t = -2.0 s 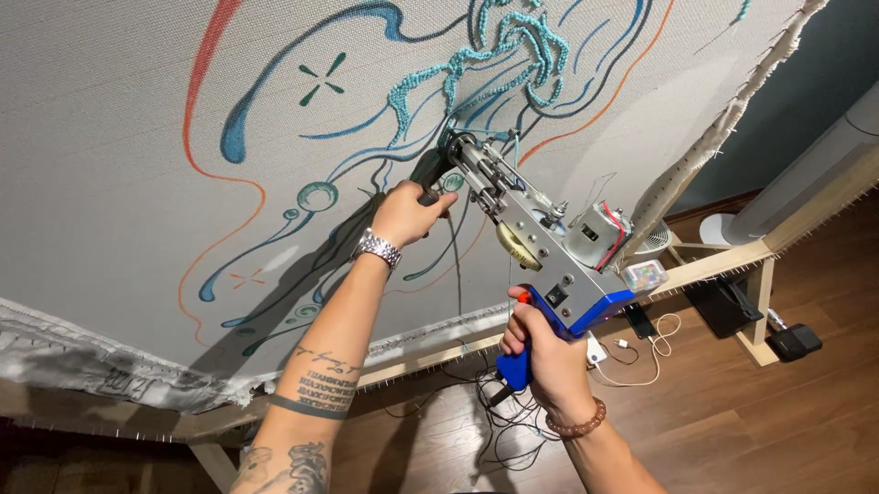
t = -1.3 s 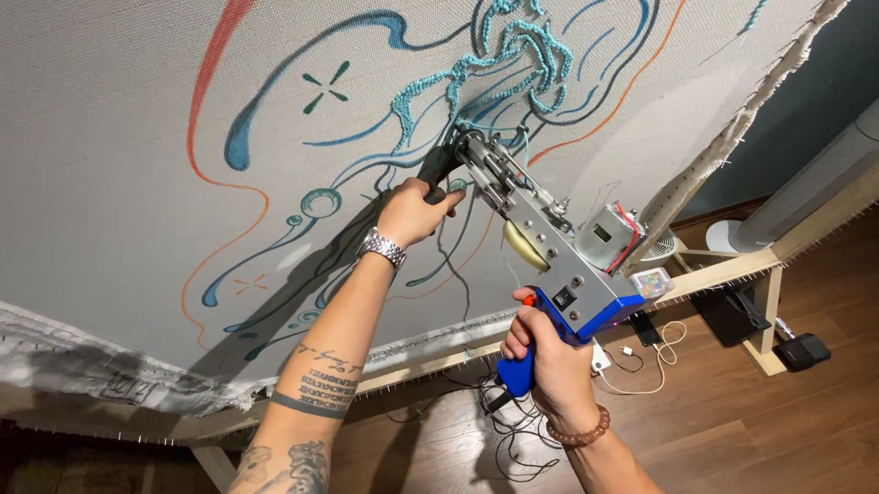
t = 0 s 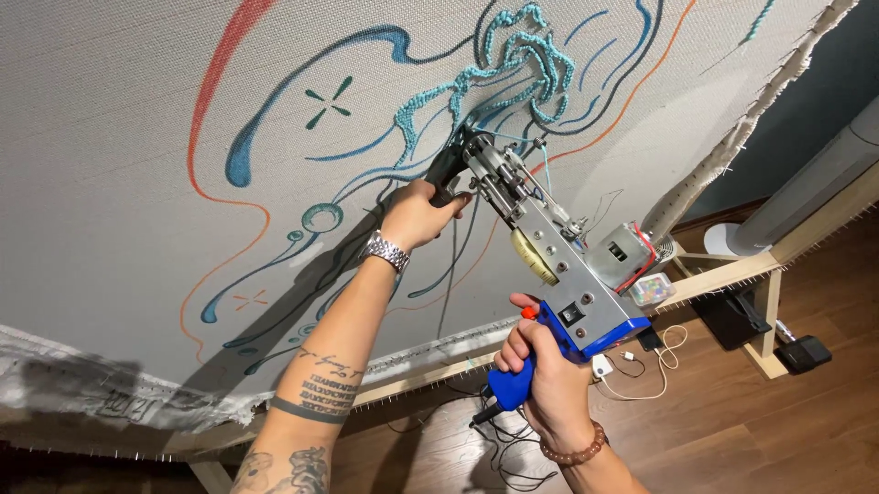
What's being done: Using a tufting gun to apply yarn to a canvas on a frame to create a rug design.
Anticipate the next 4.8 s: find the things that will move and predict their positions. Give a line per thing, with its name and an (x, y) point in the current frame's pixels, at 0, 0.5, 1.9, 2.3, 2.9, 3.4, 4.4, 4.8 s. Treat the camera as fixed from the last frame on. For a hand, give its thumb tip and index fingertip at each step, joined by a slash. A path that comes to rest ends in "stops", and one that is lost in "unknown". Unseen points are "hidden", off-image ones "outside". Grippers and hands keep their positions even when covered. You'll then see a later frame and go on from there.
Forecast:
silver and blue tufting gun: (566, 270) (590, 273) (793, 283) (799, 285) (795, 297) (805, 305) (764, 270) (766, 273)
left hand: (467, 200)/(450, 221) (494, 225)/(504, 211) (452, 173)/(473, 175) (506, 219)/(507, 222) (479, 141)/(460, 154) (548, 75)/(508, 97) (619, 278)/(626, 269) (629, 293)/(623, 285)
right hand: (523, 324)/(513, 297) (559, 333)/(548, 312) (780, 361)/(788, 353) (788, 362)/(788, 342) (794, 378)/(794, 369) (805, 388)/(799, 373) (805, 351)/(776, 313) (810, 353)/(774, 302)

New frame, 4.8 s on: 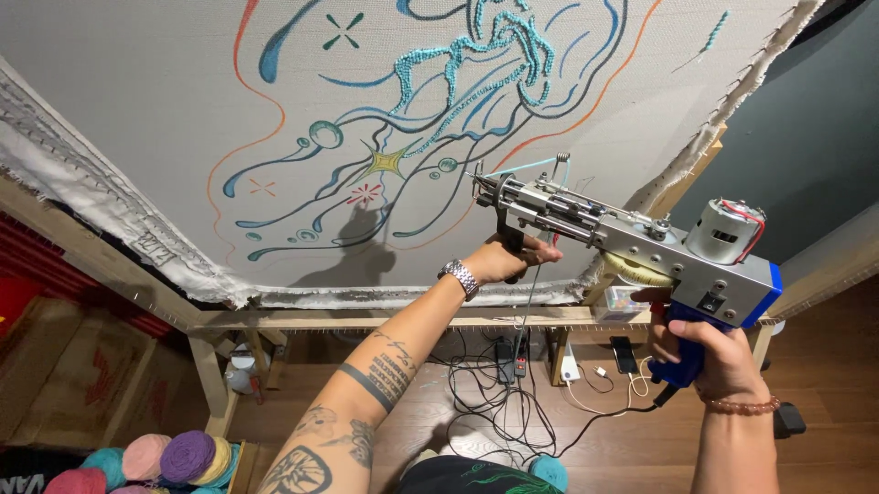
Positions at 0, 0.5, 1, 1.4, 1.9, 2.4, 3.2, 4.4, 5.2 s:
silver and blue tufting gun: (666, 259) (668, 254) (672, 250) (656, 244) (623, 218) (613, 216) (553, 201) (508, 203) (519, 191)
left hand: (554, 257)/(557, 256) (548, 237)/(555, 242) (549, 244)/(557, 249) (534, 231)/(545, 224) (518, 200)/(526, 192) (511, 195)/(514, 188) (504, 172)/(505, 172) (446, 125)/(429, 110) (451, 122)/(432, 107)
right hand: (678, 328)/(667, 285) (680, 322)/(664, 293) (686, 321)/(674, 279) (659, 318)/(661, 283) (608, 287)/(610, 283) (596, 281)/(594, 270) (533, 258)/(534, 262) (449, 233)/(456, 211) (461, 225)/(465, 207)

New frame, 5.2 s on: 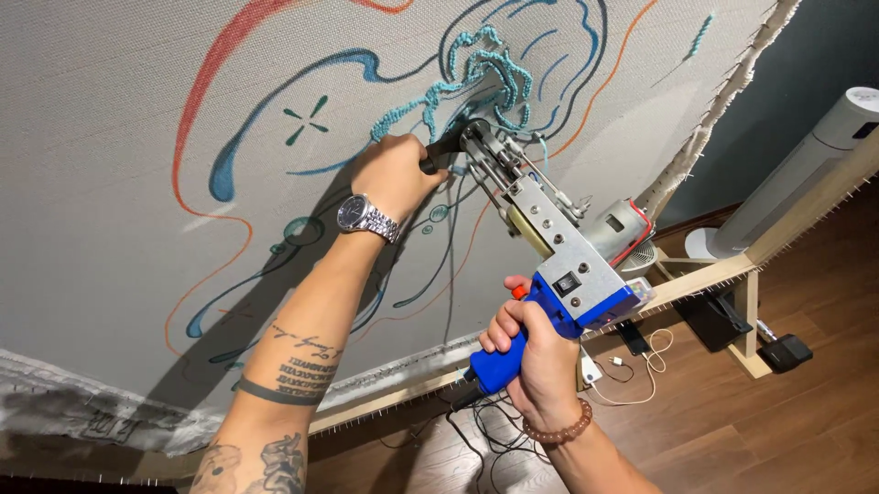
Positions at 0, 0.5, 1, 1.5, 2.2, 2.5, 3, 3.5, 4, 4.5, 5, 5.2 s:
silver and blue tufting gun: (556, 244) (564, 240) (575, 238) (578, 235) (565, 252) (568, 255) (659, 255) (763, 242) (853, 243) (855, 248) (848, 254) (837, 257)
left hand: (443, 178)/(415, 166) (449, 173)/(425, 159) (447, 164)/(429, 150) (450, 164)/(427, 151) (450, 167)/(428, 153) (458, 170)/(435, 168) (542, 222)/(549, 216) (626, 222)/(637, 225) (515, 150)/(517, 145) (505, 135)/(507, 137) (515, 151)/(511, 151) (513, 150)/(506, 148)
right hand: (514, 309)/(509, 284) (521, 305)/(517, 279) (527, 303)/(526, 276) (531, 303)/(523, 271) (515, 309)/(512, 285) (524, 314)/(518, 282) (650, 336)/(629, 312) (775, 339)/(773, 321) (842, 335)/(852, 316) (849, 334)/(852, 305) (848, 338)/(838, 302) (839, 341)/(834, 306)

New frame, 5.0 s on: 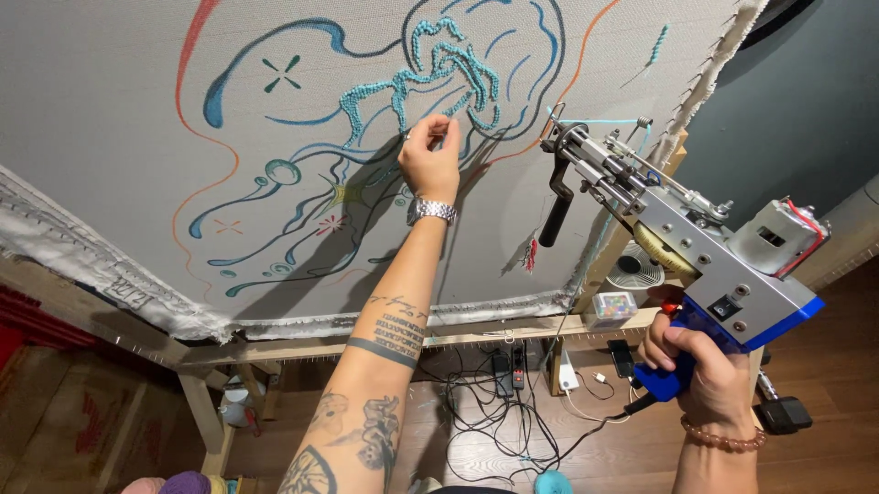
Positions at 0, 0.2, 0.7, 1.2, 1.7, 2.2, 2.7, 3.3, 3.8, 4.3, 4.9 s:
silver and blue tufting gun: (689, 257) (678, 257) (676, 262) (674, 266) (647, 258) (615, 250) (603, 245) (604, 244) (603, 246) (600, 247) (597, 250)
left hand: (452, 125)/(449, 125) (449, 123)/(443, 120) (448, 119)/(446, 118) (476, 167)/(466, 173) (517, 263)/(523, 233) (500, 252)/(505, 257) (492, 241)/(494, 254) (495, 245)/(496, 253) (492, 246)/(493, 254) (490, 247)/(492, 253) (487, 252)/(491, 255)
right hand: (672, 333)/(673, 300) (663, 334)/(665, 301) (658, 340)/(660, 314) (662, 347)/(658, 325) (659, 335)/(643, 295) (642, 320)/(617, 283) (634, 305)/(612, 271) (634, 305)/(611, 264) (631, 306)/(608, 267) (631, 309)/(605, 277) (628, 314)/(602, 276)

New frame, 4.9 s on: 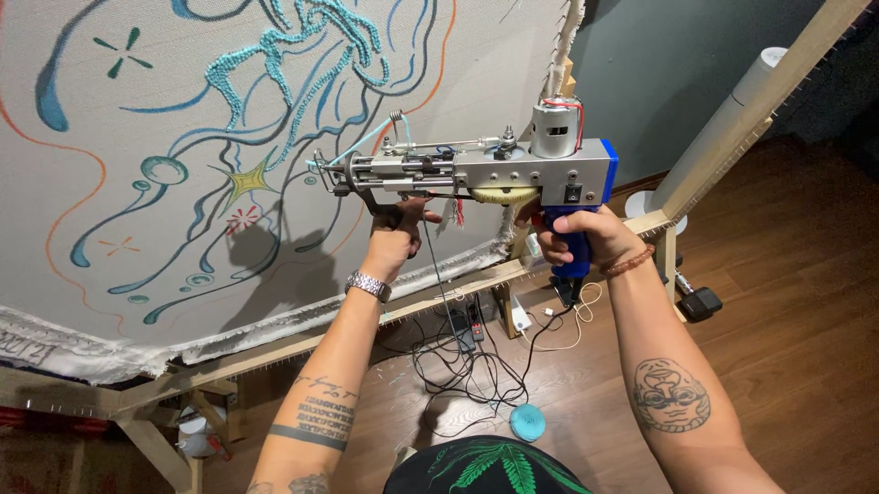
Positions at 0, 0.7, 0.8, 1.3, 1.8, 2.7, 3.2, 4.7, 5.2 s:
silver and blue tufting gun: (523, 174) (526, 169) (528, 167) (531, 167) (540, 175) (542, 178) (541, 179) (516, 194) (518, 186)
left hand: (420, 202)/(425, 206) (424, 208)/(432, 201) (424, 209)/(433, 203) (434, 215)/(439, 211) (438, 218)/(440, 216) (433, 220)/(434, 215) (439, 222)/(441, 218) (435, 231)/(433, 216) (431, 220)/(428, 212)
right hand: (563, 226)/(533, 198) (564, 220)/(535, 189) (565, 219)/(536, 189) (559, 203)/(542, 187) (564, 212)/(558, 198) (569, 211)/(553, 201) (577, 198)/(538, 207) (537, 232)/(543, 242) (532, 233)/(543, 246)

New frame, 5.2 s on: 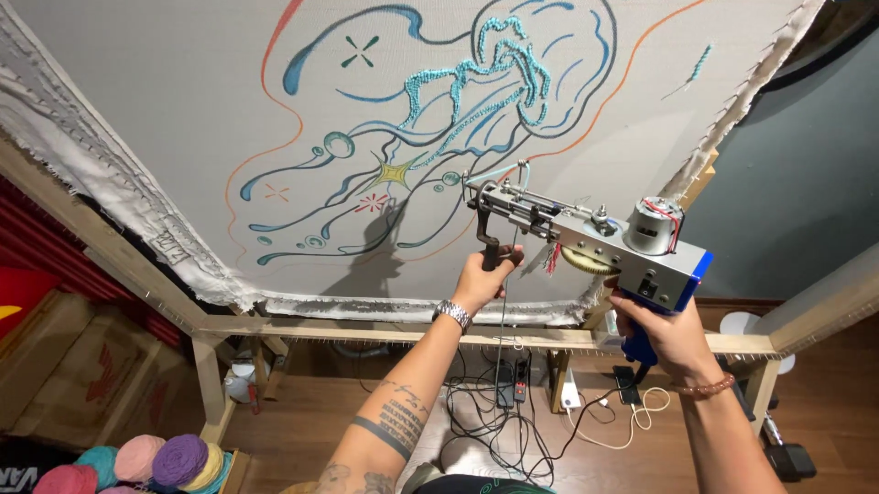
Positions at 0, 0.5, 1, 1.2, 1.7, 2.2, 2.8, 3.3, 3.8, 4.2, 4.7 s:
silver and blue tufting gun: (613, 257) (569, 253) (541, 256) (536, 257) (533, 252) (512, 240) (483, 241) (489, 230) stops
left hand: (517, 260)/(515, 252) (499, 241)/(498, 236) (478, 238)/(481, 239) (476, 238)/(480, 238) (477, 235)/(482, 234) (473, 223)/(477, 227) (449, 204)/(445, 206) (436, 191)/(423, 193) (439, 191)/(425, 196) (439, 187)/(429, 193) (439, 183)/(428, 189)
right hand: (615, 301)/(623, 317) (552, 293)/(555, 300) (512, 291)/(515, 289) (506, 290)/(511, 286) (496, 281)/(500, 275) (473, 273)/(485, 267) (435, 259)/(434, 271) (436, 253)/(442, 245) (439, 254)/(444, 239) (444, 261)/(446, 252) (445, 260)/(449, 250)

